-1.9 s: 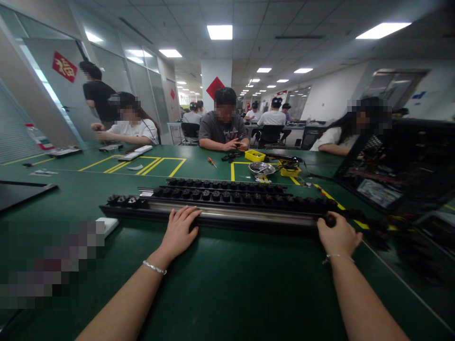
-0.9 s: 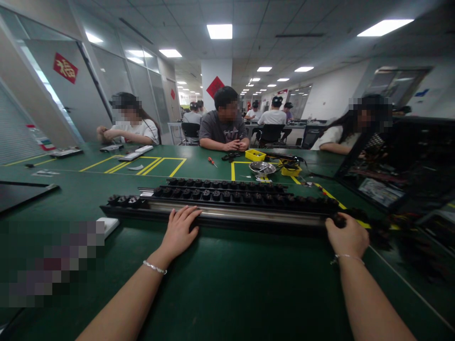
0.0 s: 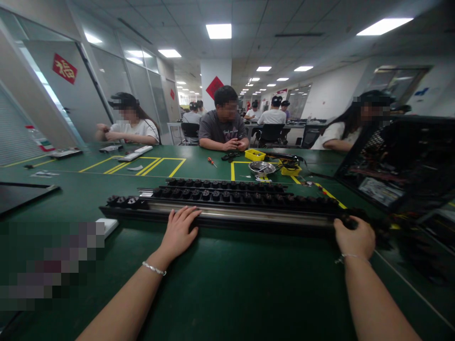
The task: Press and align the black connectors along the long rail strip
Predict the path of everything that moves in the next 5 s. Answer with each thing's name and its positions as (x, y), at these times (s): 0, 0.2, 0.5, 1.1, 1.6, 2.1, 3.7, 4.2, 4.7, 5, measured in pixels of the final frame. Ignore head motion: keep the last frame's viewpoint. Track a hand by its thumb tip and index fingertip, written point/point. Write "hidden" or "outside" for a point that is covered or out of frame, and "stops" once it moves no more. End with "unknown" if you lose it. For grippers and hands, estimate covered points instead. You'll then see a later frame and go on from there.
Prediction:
black round connector: (350, 223) (351, 223) (352, 223) (354, 223) (357, 224) (362, 224) hidden (388, 228) hidden hidden
right hand: (336, 219)/(346, 218) (337, 219)/(347, 218) (339, 219)/(349, 218) (341, 219)/(357, 218) (345, 219)/(360, 220) (349, 220)/(360, 222) unknown

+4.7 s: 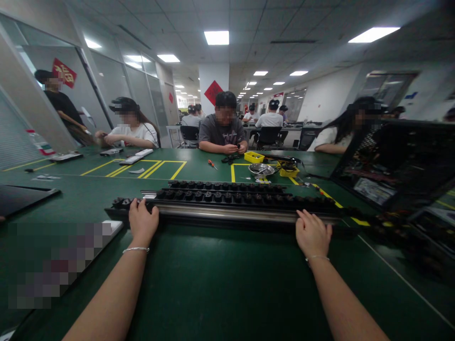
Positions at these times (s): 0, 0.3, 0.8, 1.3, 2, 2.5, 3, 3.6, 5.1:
black round connector: (150, 206) (150, 205) (151, 206) (154, 206) (159, 207) (162, 206) (164, 206) (166, 209) (171, 208)
left hand: (155, 205)/(145, 200) (154, 206)/(147, 201) (154, 207)/(153, 203) (158, 208)/(159, 204) (160, 208)/(163, 203) (165, 209)/(167, 204) (166, 208)/(169, 203) (167, 209)/(164, 202) (171, 210)/(170, 203)
right hand: (300, 219)/(296, 211) (289, 218)/(285, 210) (277, 220)/(274, 211) stops

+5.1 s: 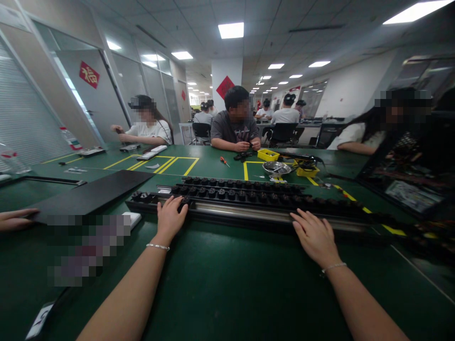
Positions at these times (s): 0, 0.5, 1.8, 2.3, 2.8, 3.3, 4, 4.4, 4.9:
black round connector: (186, 204) (188, 204) (193, 204) (194, 204) (198, 205) (198, 204) (199, 204) (200, 204) (203, 205)
left hand: (185, 205)/(185, 198) (187, 205)/(186, 198) (192, 206)/(192, 200) (194, 206)/(193, 200) (196, 207)/(195, 200) (196, 207)/(196, 200) (199, 208)/(198, 204) (199, 208)/(197, 202) (202, 210)/(200, 202)

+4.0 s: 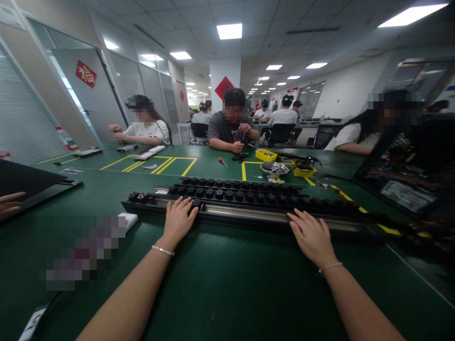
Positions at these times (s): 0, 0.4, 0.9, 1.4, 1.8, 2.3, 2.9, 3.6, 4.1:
black round connector: (197, 205) (198, 205) (201, 205) (202, 205) (202, 206) (206, 205) (209, 206) (211, 206) (216, 207)
left hand: (196, 208)/(196, 204) (197, 209)/(195, 203) (199, 210)/(198, 203) (203, 212)/(199, 202) (203, 212)/(199, 203) (207, 213)/(203, 203) (211, 214)/(207, 203) (213, 214)/(208, 203) (218, 215)/(213, 203)

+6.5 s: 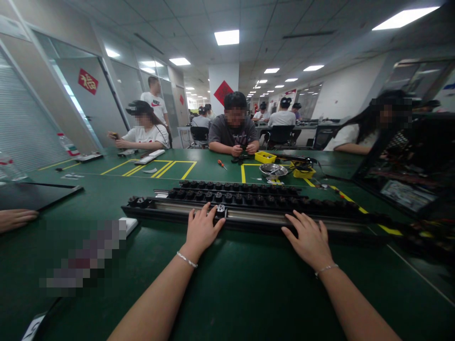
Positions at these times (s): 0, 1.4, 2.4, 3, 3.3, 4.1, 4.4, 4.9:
black round connector: (221, 210) (224, 211) (227, 212) (232, 214) (234, 214) (241, 213) stops
right hand: (285, 227)/(286, 216) (240, 229)/(231, 217) (240, 230)/(231, 218) (242, 229)/(236, 218) (244, 229)/(238, 219) (254, 231)/(244, 219) stops

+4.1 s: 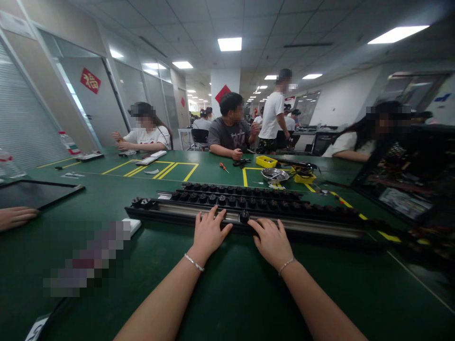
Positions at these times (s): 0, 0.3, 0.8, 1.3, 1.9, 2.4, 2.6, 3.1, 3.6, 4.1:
black round connector: (245, 217) (246, 217) (248, 217) (251, 217) (254, 218) (256, 218) (257, 218) (260, 219) stops
right hand: (258, 235)/(248, 223) (260, 236)/(250, 223) (261, 235)/(251, 224) (263, 235)/(254, 224) (267, 236)/(258, 225) (270, 237)/(260, 225) (270, 237)/(261, 225) (273, 236)/(263, 225) stops

